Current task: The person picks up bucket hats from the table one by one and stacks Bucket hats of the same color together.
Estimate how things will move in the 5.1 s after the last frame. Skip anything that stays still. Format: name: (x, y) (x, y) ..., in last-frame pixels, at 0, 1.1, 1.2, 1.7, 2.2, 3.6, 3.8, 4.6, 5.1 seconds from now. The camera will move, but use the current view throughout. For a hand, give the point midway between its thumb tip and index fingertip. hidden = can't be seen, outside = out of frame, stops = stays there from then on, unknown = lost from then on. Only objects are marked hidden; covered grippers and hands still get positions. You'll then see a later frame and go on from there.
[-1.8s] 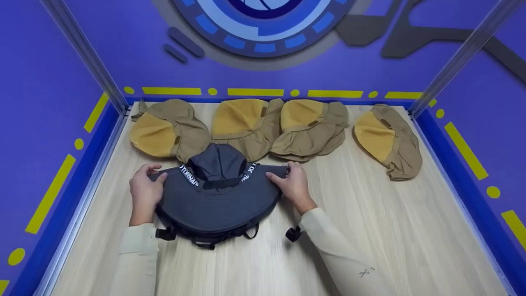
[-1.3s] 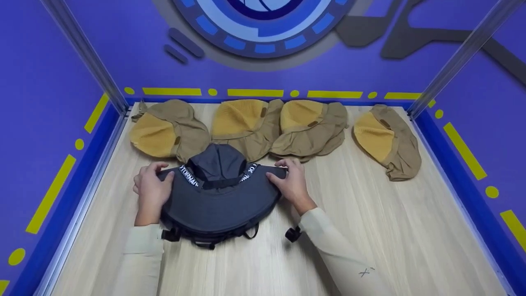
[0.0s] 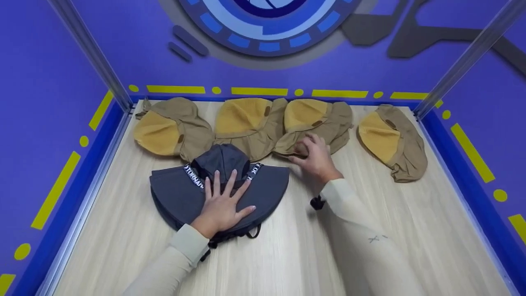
yellow and khaki bucket hat: (314, 127) (323, 107) (334, 104) (357, 121) (347, 135) (354, 143) (352, 147) (345, 153) (351, 167)
right hand: (295, 154) (336, 123) (352, 121) (384, 139) (376, 160) unknown

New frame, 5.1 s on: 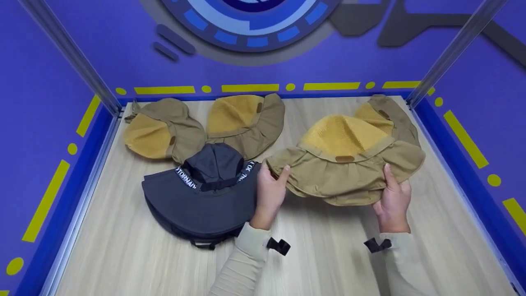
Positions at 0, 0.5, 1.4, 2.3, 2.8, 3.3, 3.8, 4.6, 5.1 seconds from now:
yellow and khaki bucket hat: (345, 161) (346, 179) (345, 183) stops
yellow and khaki bucket hat: (390, 122) (390, 122) (390, 122) (390, 122) (384, 124) (384, 126) (390, 107) (375, 128) hidden
left hand: (288, 164) (308, 190) (309, 191) unknown
right hand: (391, 163) (402, 181) (390, 186) (379, 144) (379, 147) (388, 146) (418, 125) (407, 130) (382, 146)

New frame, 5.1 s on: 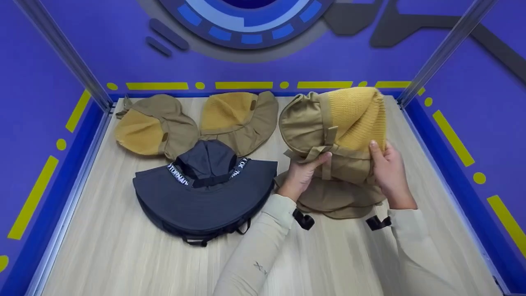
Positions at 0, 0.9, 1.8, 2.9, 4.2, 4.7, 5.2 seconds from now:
yellow and khaki bucket hat: (337, 133) (349, 134) (348, 140) (342, 172) (339, 174) stops
left hand: (328, 151) (327, 144) (284, 142) (297, 172) (290, 169) (230, 129) (215, 132)
right hand: (373, 144) (364, 157) (397, 152) (392, 168) (318, 172) (316, 174) unknown

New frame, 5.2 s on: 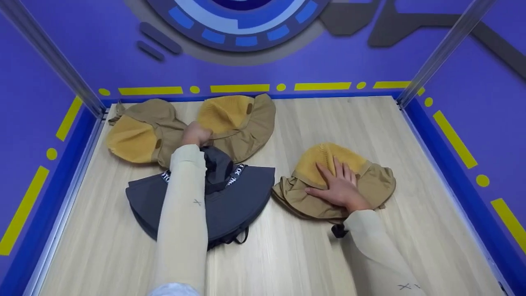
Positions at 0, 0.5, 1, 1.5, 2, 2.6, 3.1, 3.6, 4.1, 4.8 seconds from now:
yellow and khaki bucket hat: (237, 126) (238, 126) (243, 128) (243, 128) (242, 128) (248, 124) (255, 110) (268, 113) (278, 130) (296, 162)
left hand: (211, 138) (208, 136) (213, 138) (215, 140) (221, 136) (230, 128) (240, 119) (246, 121) (246, 140) (259, 153)

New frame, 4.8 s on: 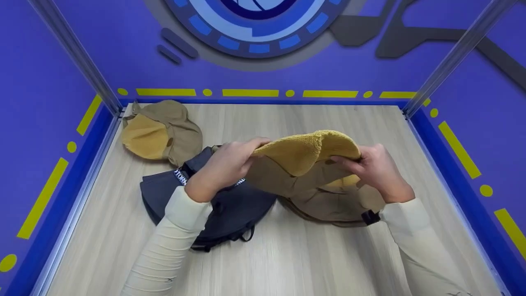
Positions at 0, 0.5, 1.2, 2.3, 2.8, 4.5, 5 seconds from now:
yellow and khaki bucket hat: (304, 161) (317, 159) (340, 167) (338, 179) stops
left hand: (268, 152) (267, 157) (300, 157) (305, 174) (306, 168) unknown
right hand: (338, 163) (351, 160) (385, 158) (375, 174) (346, 162) (328, 179) (328, 179)

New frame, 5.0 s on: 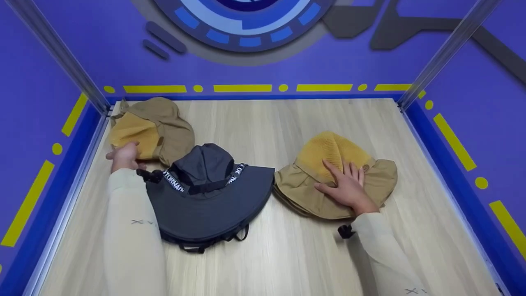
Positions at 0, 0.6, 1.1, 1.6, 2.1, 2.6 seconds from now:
yellow and khaki bucket hat: (153, 131) (152, 131) (153, 130) (154, 124) (161, 89) hidden
left hand: (131, 151) (146, 140) (152, 140) (147, 130) (145, 104) unknown

